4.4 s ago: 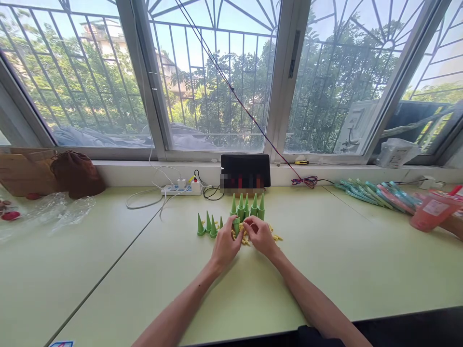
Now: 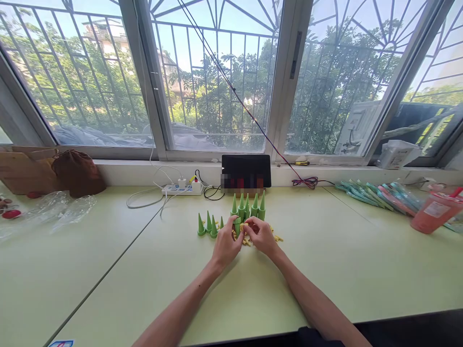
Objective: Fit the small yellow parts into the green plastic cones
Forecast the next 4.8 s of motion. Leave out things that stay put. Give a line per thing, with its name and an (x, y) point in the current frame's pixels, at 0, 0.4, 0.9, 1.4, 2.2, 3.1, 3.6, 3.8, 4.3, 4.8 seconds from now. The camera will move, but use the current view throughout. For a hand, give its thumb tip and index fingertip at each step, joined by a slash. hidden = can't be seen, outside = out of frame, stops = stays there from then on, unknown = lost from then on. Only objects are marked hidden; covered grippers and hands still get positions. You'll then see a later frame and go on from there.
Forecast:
right hand: (244, 226)/(245, 228) (245, 225)/(245, 230) (244, 226)/(244, 226) (244, 226)/(244, 226) (245, 224)/(246, 232) (245, 225)/(245, 230) (245, 223)/(247, 233) (245, 223)/(251, 235) (245, 224)/(246, 229) (245, 223)/(247, 232)

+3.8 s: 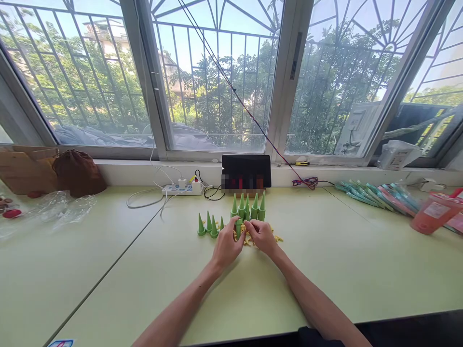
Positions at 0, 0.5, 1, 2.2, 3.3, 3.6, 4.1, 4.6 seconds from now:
right hand: (245, 223)/(251, 235) (245, 224)/(246, 230) (245, 223)/(247, 232) (245, 224)/(245, 230) (243, 226)/(244, 229) (243, 226)/(243, 228) (244, 226)/(244, 229) (244, 226)/(244, 233)

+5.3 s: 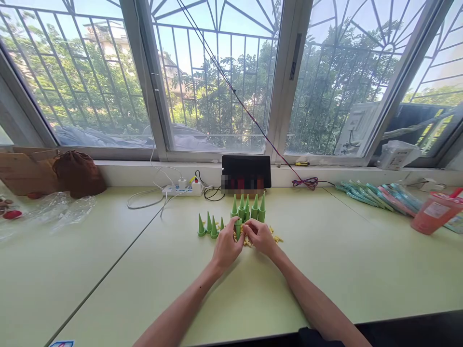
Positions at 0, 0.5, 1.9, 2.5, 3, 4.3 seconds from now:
right hand: (244, 226)/(244, 232) (243, 226)/(245, 233) (243, 227)/(245, 233) (244, 227)/(245, 231) (244, 226)/(248, 235) (245, 224)/(253, 236)

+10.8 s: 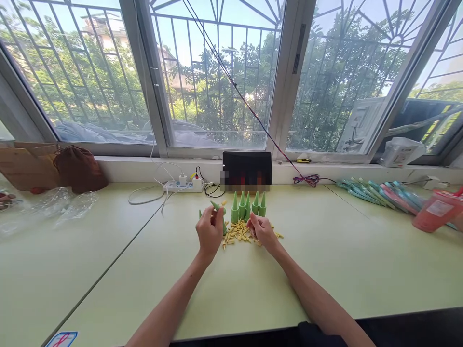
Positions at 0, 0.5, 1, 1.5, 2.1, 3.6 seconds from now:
left hand: (222, 210)/(221, 210) (225, 211)/(223, 212) (225, 210)/(223, 215) (225, 211)/(224, 216) (225, 209)/(216, 206) (227, 237)/(233, 235)
right hand: (251, 215)/(249, 228) (250, 216)/(248, 230) (249, 216)/(248, 231) (247, 218)/(248, 233) (226, 247)/(220, 245) (243, 230)/(238, 229)

